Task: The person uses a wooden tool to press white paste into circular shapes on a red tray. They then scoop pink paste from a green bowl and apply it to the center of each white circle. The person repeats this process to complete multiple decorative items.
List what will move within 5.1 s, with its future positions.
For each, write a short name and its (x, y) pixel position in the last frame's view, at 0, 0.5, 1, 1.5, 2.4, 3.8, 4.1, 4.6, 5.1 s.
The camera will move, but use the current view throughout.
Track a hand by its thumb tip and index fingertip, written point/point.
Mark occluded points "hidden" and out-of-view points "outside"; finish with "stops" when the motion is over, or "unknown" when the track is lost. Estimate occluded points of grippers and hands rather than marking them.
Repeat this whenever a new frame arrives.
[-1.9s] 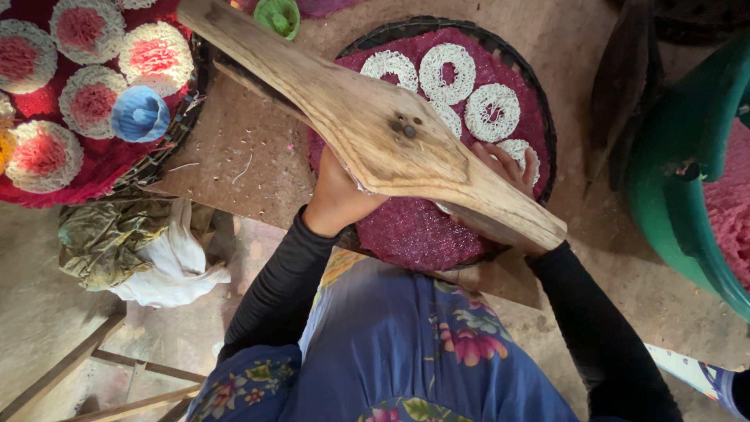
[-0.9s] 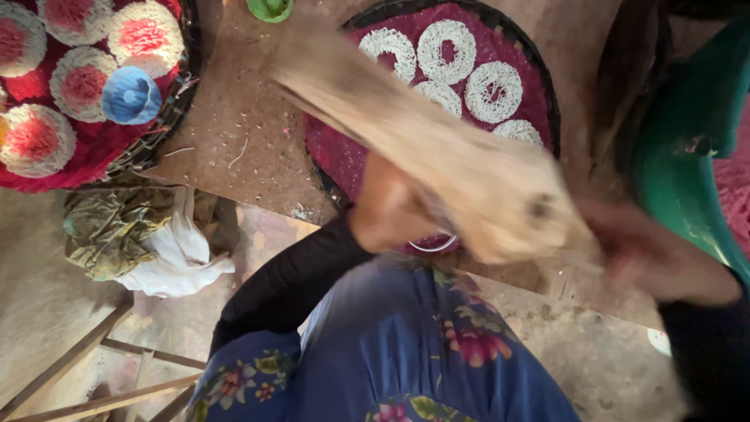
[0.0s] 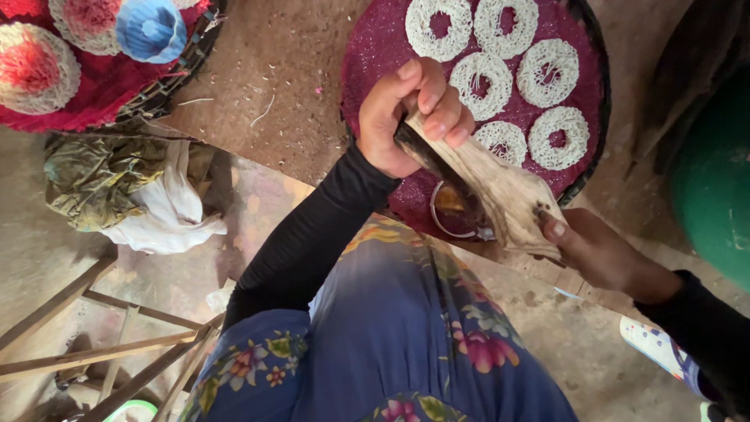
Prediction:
light wooden press handle with white plunger: (513, 202) (532, 211) (498, 185) (530, 213) (392, 105) (612, 213) outside outside (616, 84)
wooden press base with brass barrel: (471, 202) (489, 216) (457, 186) (492, 217) (253, 50) (550, 191) (674, 225) (519, 215) (548, 278)
white ring mold: (461, 209) (461, 209) (461, 209) (461, 209) (462, 205) (439, 148) stops
left hand: (408, 65)/(417, 107) (428, 71)/(427, 110) (382, 42)/(389, 94) (416, 74)/(426, 105) (430, 151)/(407, 101) (539, 200)/(557, 169) (560, 214)/(611, 171) (518, 243)/(545, 192) (507, 178)/(559, 176)
right hand: (549, 219)/(545, 248) (563, 225)/(573, 269) (529, 207)/(547, 238) (564, 227)/(579, 267) (463, 243)/(462, 168) outside outside outside outside

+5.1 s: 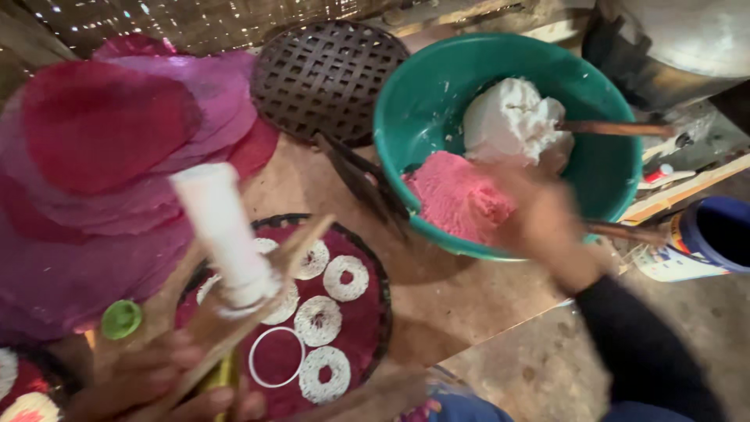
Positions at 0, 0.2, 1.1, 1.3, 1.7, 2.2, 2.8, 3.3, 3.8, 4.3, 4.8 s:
light wooden press handle with white plunger: (240, 305) (240, 289) (268, 226) (232, 232) (177, 248) (194, 242) (202, 236) (158, 253) (194, 238) hidden hidden
wooden press base with brass barrel: (316, 413) (280, 383) (341, 258) (320, 264) (284, 259) (271, 231) (298, 247) (247, 225) (268, 240) (179, 300) outside
wooden spatula with white paste: (609, 128) (605, 128) (476, 214) (408, 225) (362, 286) (359, 258) (371, 245) (448, 236) (382, 235) hidden hidden
left hand: (248, 381)/(225, 382) (242, 360)/(230, 341) (329, 254)/(290, 233) (336, 268)/(286, 242) (262, 232)/(241, 241) (267, 218)/(210, 237) (288, 246)/(258, 234) (247, 234)/(238, 233) (278, 226)/(242, 215) (219, 278)/(175, 269) (129, 395)/(78, 402)
right hand: (465, 222)/(469, 185) (567, 125)/(581, 126) (527, 209)/(514, 195) (450, 239)/(431, 215) (425, 297)/(396, 269) (389, 285)/(388, 260) (422, 259)/(399, 233) (508, 244)/(476, 208) (436, 258)/(428, 240) (503, 254)/(494, 228) (402, 403)/(368, 398)

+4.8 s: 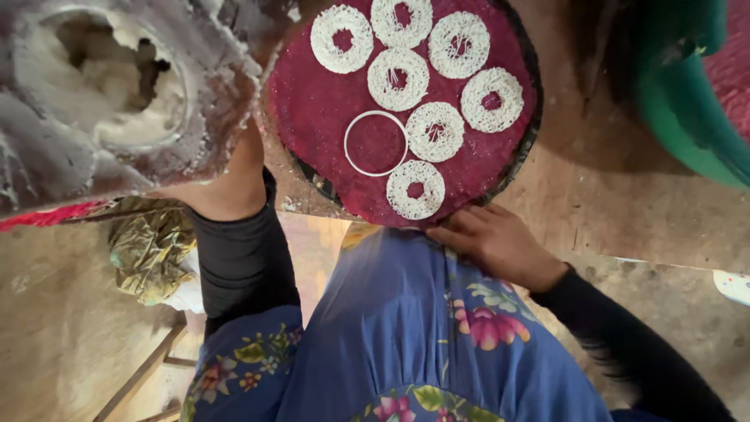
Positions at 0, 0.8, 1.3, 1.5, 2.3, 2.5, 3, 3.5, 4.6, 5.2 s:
light wooden press handle with white plunger: hidden (296, 143) (510, 135) (688, 48) (482, 149) (516, 80) (464, 68) (431, 98) (411, 107) (511, 46)
wooden press base with brass barrel: (105, 82) (8, 146) (211, 1) (334, 87) (423, 182) (414, 118) (406, 126) (387, 128) (375, 130) (453, 75)
left hand: (220, 96)/(170, 71) (129, 195)/(59, 122) (284, 38)/outside (357, 83)/(336, 47) (441, 192)/(426, 163) (425, 136)/(400, 107) (190, 53)/outside (231, 41)/(261, 23) (216, 42)/(237, 41) (370, 31)/outside
right hand: (464, 255)/(437, 234) outside (576, 167)/(509, 88) outside/(616, 44) (471, 217)/(493, 103) (566, 141)/(534, 141) (562, 75)/(522, 118) (499, 95)/(479, 122) (481, 110)/(500, 129) (549, 83)/(531, 108)

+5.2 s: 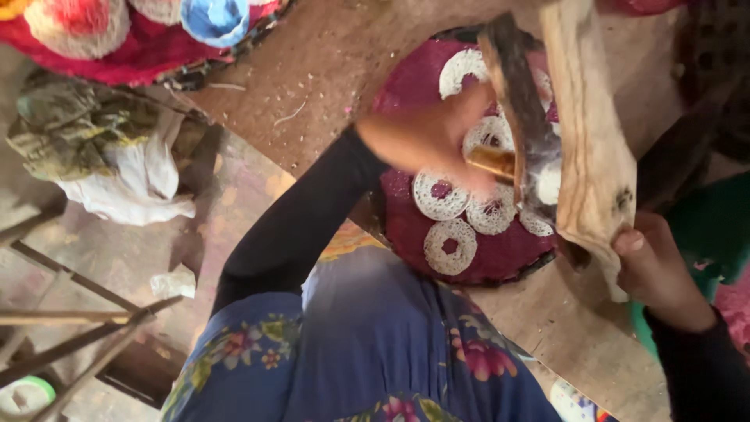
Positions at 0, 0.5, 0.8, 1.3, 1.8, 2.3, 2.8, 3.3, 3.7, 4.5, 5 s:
light wooden press handle with white plunger: (595, 182) (374, 71) (328, 68) (329, 65) (615, 109) (512, 129) (482, 129) (499, 120) (460, 116) (423, 45) (284, 59)
wooden press base with brass barrel: (533, 170) (467, 157) (346, 138) (332, 130) (513, 131) (454, 129) (433, 129) (457, 128) (418, 118) (345, 116) (302, 115)
white ring mold: (442, 191) (441, 187) (443, 186) (418, 133) (418, 133) (418, 133) (418, 133) (418, 133) (418, 133) (418, 133) (455, 133)
left hand: (524, 107)/(545, 72) (400, 118)/(375, 80) (373, 122)/(341, 83) (366, 119)/(329, 78) (499, 151)/(502, 95) outside outside/(387, 15) outside/(395, 15) outside/(355, 10) (438, 87)/(427, 54) (344, 96)/(333, 72)
right hand: (620, 235)/(571, 232) (431, 218)/(469, 150) (429, 215)/(460, 139) (452, 144)/(438, 116) (621, 210)/(573, 178) (555, 154)/(526, 146) (523, 147)/(493, 172) (538, 142)/(534, 165) (500, 142)/(501, 167) (445, 152)/(455, 89) (445, 163)/(479, 62)

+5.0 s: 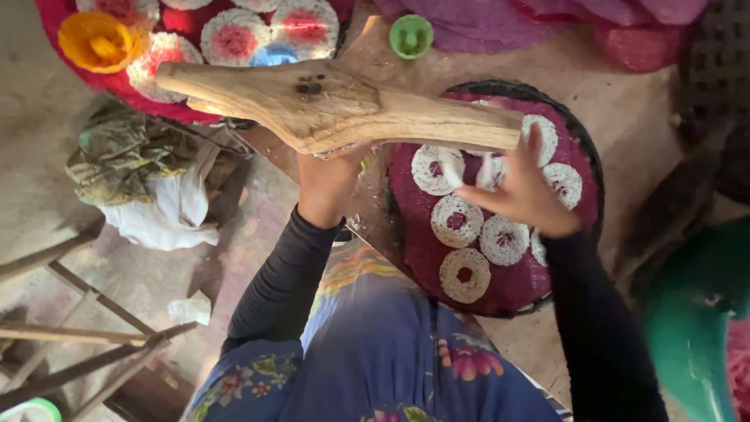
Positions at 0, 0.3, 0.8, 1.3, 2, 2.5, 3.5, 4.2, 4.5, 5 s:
light wooden press handle with white plunger: (322, 105) (366, 61) outside outside hidden hidden hidden outside stops
wooden press base with brass barrel: (334, 151) (375, 109) outside outside outside stops
white ring mold: (469, 170) (569, 309) (566, 351) stops
dark wooden press handle with white plunger: (674, 199) (674, 199) (674, 199) (669, 188) (544, 207) (505, 211) (520, 205) (630, 296) outside (634, 190)
dark wooden press base with red barrel: hidden hidden (713, 213) (693, 200) (499, 195) (470, 214) (480, 209) (506, 299) (499, 259) (514, 258)
left hand: (371, 137)/(363, 117) (420, 99)/(409, 61) outside outside (470, 41)/(545, 75) (440, 87)/(444, 119) (471, 223)/(529, 127) (513, 259)/(533, 239) (501, 303)/(508, 282) (513, 238)/(571, 209)
right hand: (460, 198)/(490, 111) (556, 328)/(582, 269) (629, 227)/(705, 219) (621, 202)/(722, 216) (570, 266)/(543, 234) (539, 235)/(522, 268) (553, 242)/(528, 246) (623, 281)/(669, 258) outside (686, 319)/(706, 301)

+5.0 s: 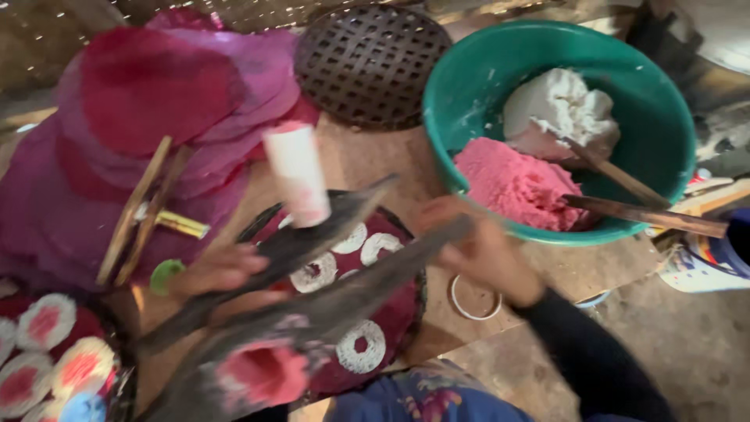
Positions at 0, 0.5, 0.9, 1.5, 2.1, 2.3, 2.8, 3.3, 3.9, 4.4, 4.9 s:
wooden spatula with pink paste: (642, 215) (625, 214) (576, 143) (528, 119) (581, 176) (623, 198) (508, 225) (498, 208) (461, 225) (614, 195) (584, 215)
dark wooden press handle with white plunger: (299, 243) (288, 242) (262, 272) (260, 310) (327, 217) (355, 188) (385, 168) (318, 162) (309, 166) (367, 241) (427, 296)
dark wooden press base with red barrel: (267, 366) (298, 344) (282, 370) (280, 398) (332, 296) (394, 235) (435, 219) (369, 186) (362, 188) (232, 223) (252, 242)
left hand: (277, 342)/(269, 300) (287, 304)/(289, 284) (239, 350)/(224, 316) (241, 381)/(219, 352) (316, 261)/(279, 248) (386, 201)/(349, 193) (437, 208)/(428, 193) (378, 167)/(356, 147) (329, 168)/(340, 151) (250, 173)/(262, 153) (292, 233)/(302, 206)
right hand: (450, 224)/(445, 204) (618, 216)/(631, 227) (577, 147)/(558, 137) (498, 143)/(481, 145) (550, 196)/(521, 185) (633, 209)/(613, 187) (556, 254)/(508, 213) (541, 235)/(535, 208) (490, 250)/(483, 227) (560, 184)/(565, 190) (436, 276)/(394, 263)

